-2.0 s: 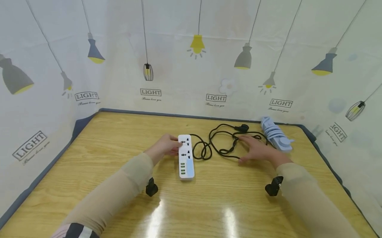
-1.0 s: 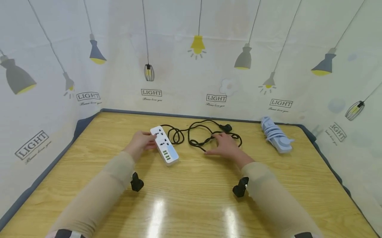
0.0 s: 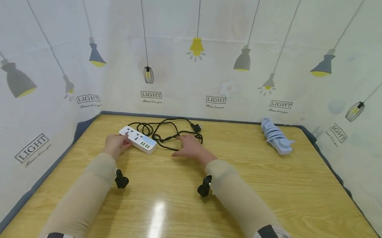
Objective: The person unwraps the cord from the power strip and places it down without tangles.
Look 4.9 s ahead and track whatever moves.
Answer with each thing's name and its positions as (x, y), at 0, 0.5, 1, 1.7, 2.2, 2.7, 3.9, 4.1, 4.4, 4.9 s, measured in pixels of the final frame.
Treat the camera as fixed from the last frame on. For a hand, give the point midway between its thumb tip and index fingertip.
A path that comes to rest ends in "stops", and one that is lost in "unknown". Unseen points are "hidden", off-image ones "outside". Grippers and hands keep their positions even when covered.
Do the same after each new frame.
white power strip with black cord: (138, 139) (128, 137) stops
left hand: (129, 135) (121, 133) stops
right hand: (176, 145) (166, 143) (162, 140) (165, 143) (177, 144) (191, 145) (245, 143) (255, 142) (268, 140) (275, 140)

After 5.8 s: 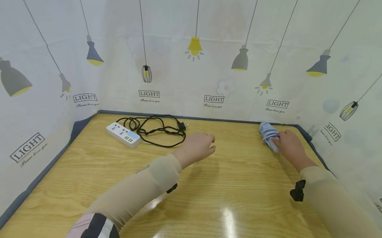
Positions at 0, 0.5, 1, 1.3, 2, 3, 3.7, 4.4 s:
light blue power strip with cord: (270, 137) (271, 142) (261, 146) (251, 148) (228, 156) (210, 157) (201, 150) (203, 150)
left hand: (213, 144) (212, 144) (212, 144) (211, 145) (213, 146) (208, 154) (201, 147) (203, 146)
right hand: (272, 138) (268, 143) (260, 148) (252, 149) (232, 158) (216, 158) (211, 156) (212, 152)

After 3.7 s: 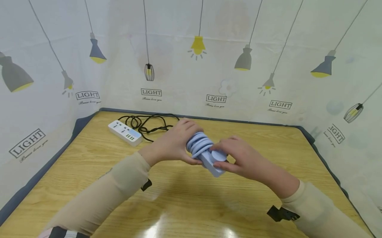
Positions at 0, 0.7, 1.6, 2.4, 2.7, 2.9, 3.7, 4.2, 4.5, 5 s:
light blue power strip with cord: (204, 149) (205, 149) (205, 149) (206, 156) (204, 158) (204, 159) (207, 160) (207, 157) (199, 144) (191, 129)
left hand: (202, 147) (205, 145) (203, 148) (197, 148) (196, 148) (195, 150) (194, 152) (194, 150) (188, 141) (181, 132)
right hand: (212, 156) (214, 152) (215, 155) (219, 156) (218, 161) (218, 160) (224, 146) (224, 137) (228, 137) (216, 151)

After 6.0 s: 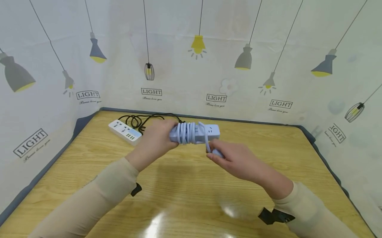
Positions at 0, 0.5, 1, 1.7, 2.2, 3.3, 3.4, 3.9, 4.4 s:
light blue power strip with cord: (191, 133) (191, 147) (198, 153) (194, 131) (185, 130) (181, 132) (182, 135) (187, 149) (188, 147)
left hand: (179, 134) (180, 144) (186, 148) (183, 134) (176, 132) (170, 135) (171, 137) (178, 147) (179, 147)
right hand: (208, 154) (220, 139) (219, 134) (205, 155) (205, 159) (215, 146) (216, 146) (226, 132) (222, 137)

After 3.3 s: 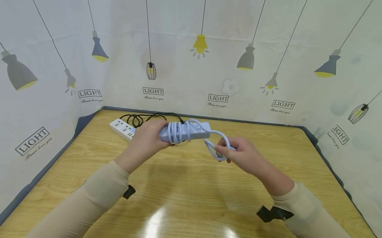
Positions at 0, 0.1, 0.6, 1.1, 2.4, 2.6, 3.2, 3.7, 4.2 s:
light blue power strip with cord: (182, 132) (183, 135) (188, 148) (189, 147) (163, 121) (166, 128) (176, 155) (181, 157) (175, 137)
left hand: (171, 135) (172, 137) (179, 147) (180, 147) (158, 128) (159, 135) (167, 156) (172, 158) (166, 140)
right hand: (217, 147) (218, 146) (228, 132) (224, 137) (221, 167) (229, 156) (242, 126) (236, 131) (225, 155)

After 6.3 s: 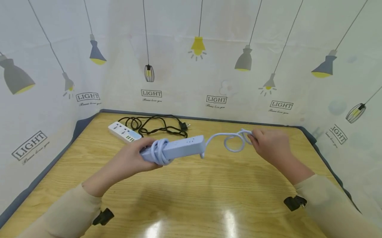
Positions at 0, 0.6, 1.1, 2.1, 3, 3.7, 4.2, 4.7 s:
light blue power strip with cord: (171, 150) (163, 130) (164, 134) (169, 152) (176, 141) (191, 138) (197, 139) (198, 134)
left hand: (164, 154) (156, 138) (157, 140) (161, 153) (169, 144) (182, 141) (186, 141) (188, 138)
right hand: (252, 137) (252, 155) (262, 152) (271, 118) (246, 141) (229, 158) (225, 152) (227, 146)

